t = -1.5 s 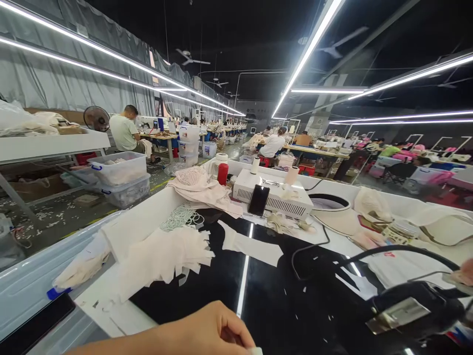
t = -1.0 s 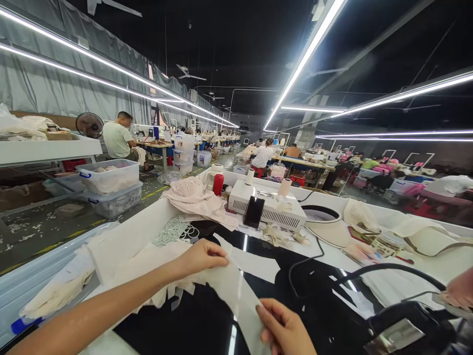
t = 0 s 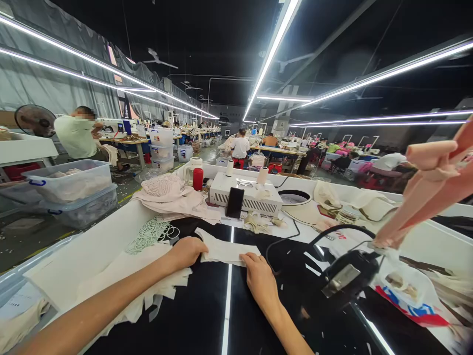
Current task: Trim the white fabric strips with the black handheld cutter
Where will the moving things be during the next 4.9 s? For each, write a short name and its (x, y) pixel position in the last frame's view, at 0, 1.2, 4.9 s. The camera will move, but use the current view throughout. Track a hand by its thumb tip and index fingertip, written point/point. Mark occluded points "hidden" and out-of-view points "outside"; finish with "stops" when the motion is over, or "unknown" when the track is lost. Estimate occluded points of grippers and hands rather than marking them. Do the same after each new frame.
left hand: (197, 251)/(209, 254) (218, 253)/(221, 239) (188, 316)/(179, 315)
right hand: (253, 265)/(239, 257) (232, 260)/(234, 248) outside/(205, 313)

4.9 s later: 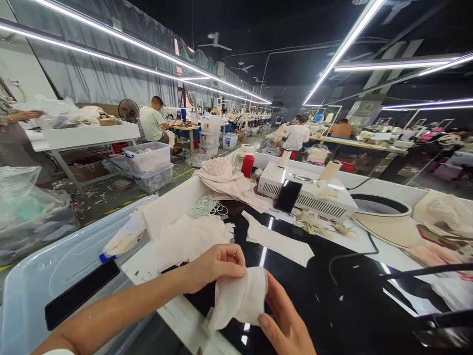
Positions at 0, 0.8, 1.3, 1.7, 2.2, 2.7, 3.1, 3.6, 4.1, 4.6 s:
black handheld cutter: (447, 333) (447, 333) (447, 333) (447, 333) (447, 333) (429, 348) outside (390, 347) (393, 351) (389, 349)
white fabric strip: (239, 298) (235, 296) (275, 279) (271, 298) (267, 301) (245, 286) stops
left hand: (250, 272)/(238, 270) (254, 270)/(246, 274) (267, 278)/(267, 277) (270, 320)/(272, 307) (262, 309)/(264, 310) outside/(281, 338) (290, 341)/(286, 345) (292, 343)/(288, 347) (293, 342)/(289, 339) (288, 334)/(291, 342)
right hand: (259, 310)/(255, 280) (238, 311)/(236, 323) (283, 283)/(271, 276) (318, 308)/(290, 271) unknown

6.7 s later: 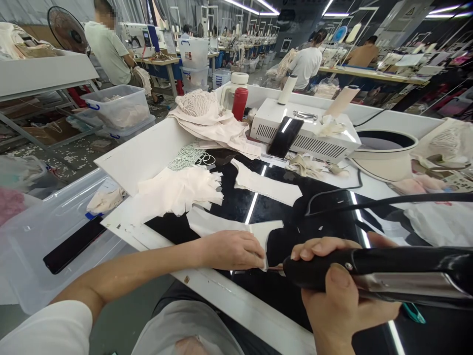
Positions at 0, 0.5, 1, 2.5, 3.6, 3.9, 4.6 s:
black handheld cutter: (377, 272) (375, 271) (404, 302) (455, 276) (459, 288) (443, 288) (461, 288)
white fabric strip: (228, 227) (228, 226) (226, 242) (215, 238) stops
left hand: (260, 267)/(263, 268) (260, 267)/(263, 268) (247, 297)/(253, 291) (274, 274)/(285, 269) (275, 273)/(284, 271) (274, 272)/(285, 272) (269, 274)/(273, 274)
right hand: (323, 256)/(372, 235) (320, 253)/(370, 233) (350, 275)/(402, 249) (377, 252)/(434, 235) (373, 264)/(424, 246) (366, 265)/(416, 247) (379, 262)/(434, 246)

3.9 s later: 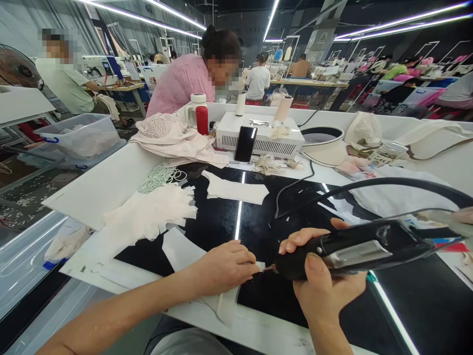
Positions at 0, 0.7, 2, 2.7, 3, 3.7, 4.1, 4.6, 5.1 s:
black handheld cutter: (351, 251) (359, 249) (364, 245) (347, 241) (347, 240) (342, 238) (351, 247) (358, 261) (355, 259)
left hand: (253, 274)/(262, 272) (249, 279)/(253, 277) (252, 277)/(253, 278) (250, 278)/(256, 275) (250, 281)/(259, 273) (250, 284)/(259, 273) (251, 283)/(261, 273) (243, 280)/(249, 279) (242, 280)/(249, 282)
right hand: (304, 247)/(333, 223) (310, 243)/(342, 219) (312, 239)/(344, 216) (302, 236)/(333, 215) (302, 237)/(333, 215) (302, 234)/(332, 214) (304, 242)/(332, 221) (309, 252)/(342, 227) (308, 250)/(343, 227)

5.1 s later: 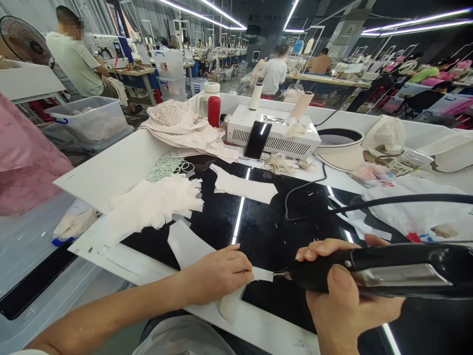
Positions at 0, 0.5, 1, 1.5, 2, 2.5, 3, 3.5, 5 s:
black handheld cutter: (381, 271) (386, 275) (372, 272) (361, 265) (370, 275) (365, 285) (368, 287) (369, 300) (357, 282)
white fabric strip: (197, 248) (198, 249) (200, 253) (200, 253) (201, 253) (200, 252) (200, 252) (206, 252) (220, 248)
left hand: (245, 277)/(252, 279) (246, 278)/(251, 285) (247, 281)/(256, 284) (247, 283)/(256, 283) (246, 282)/(255, 285) (248, 284)/(257, 286) (244, 282)/(255, 284) (227, 277)/(246, 267) (254, 325)/(261, 275)
right hand: (326, 256)/(367, 236) (327, 258)/(371, 238) (330, 259)/(366, 236) (316, 252)/(353, 232) (325, 261)/(365, 238) (322, 271)/(360, 245) (324, 269)/(365, 248) (325, 281)/(370, 260) (325, 264)/(373, 247)

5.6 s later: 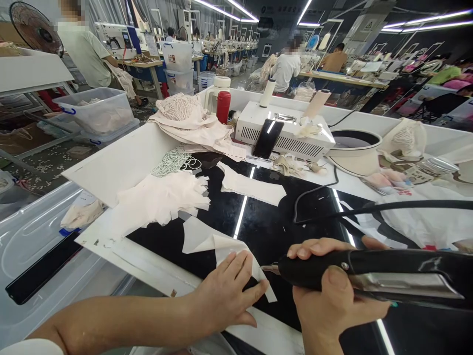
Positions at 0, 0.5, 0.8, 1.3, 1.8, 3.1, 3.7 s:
black handheld cutter: (377, 275) (366, 285) (362, 281) (351, 261) (342, 251) (387, 314) (383, 313)
white fabric strip: (225, 247) (224, 246) (223, 243) (222, 243) (222, 243) (239, 250) (239, 250)
left hand: (257, 331)/(266, 279) (251, 328)/(262, 278) (248, 325)/(259, 279) (247, 326)/(258, 279) (251, 329)/(260, 279) (233, 275)/(238, 279) (255, 289)/(258, 286)
right hand: (321, 257)/(367, 240) (314, 262)/(361, 248) (313, 258)/(361, 243) (304, 242)/(344, 227) (296, 236)/(335, 221) (340, 291)/(387, 271) (335, 290)/(381, 271)

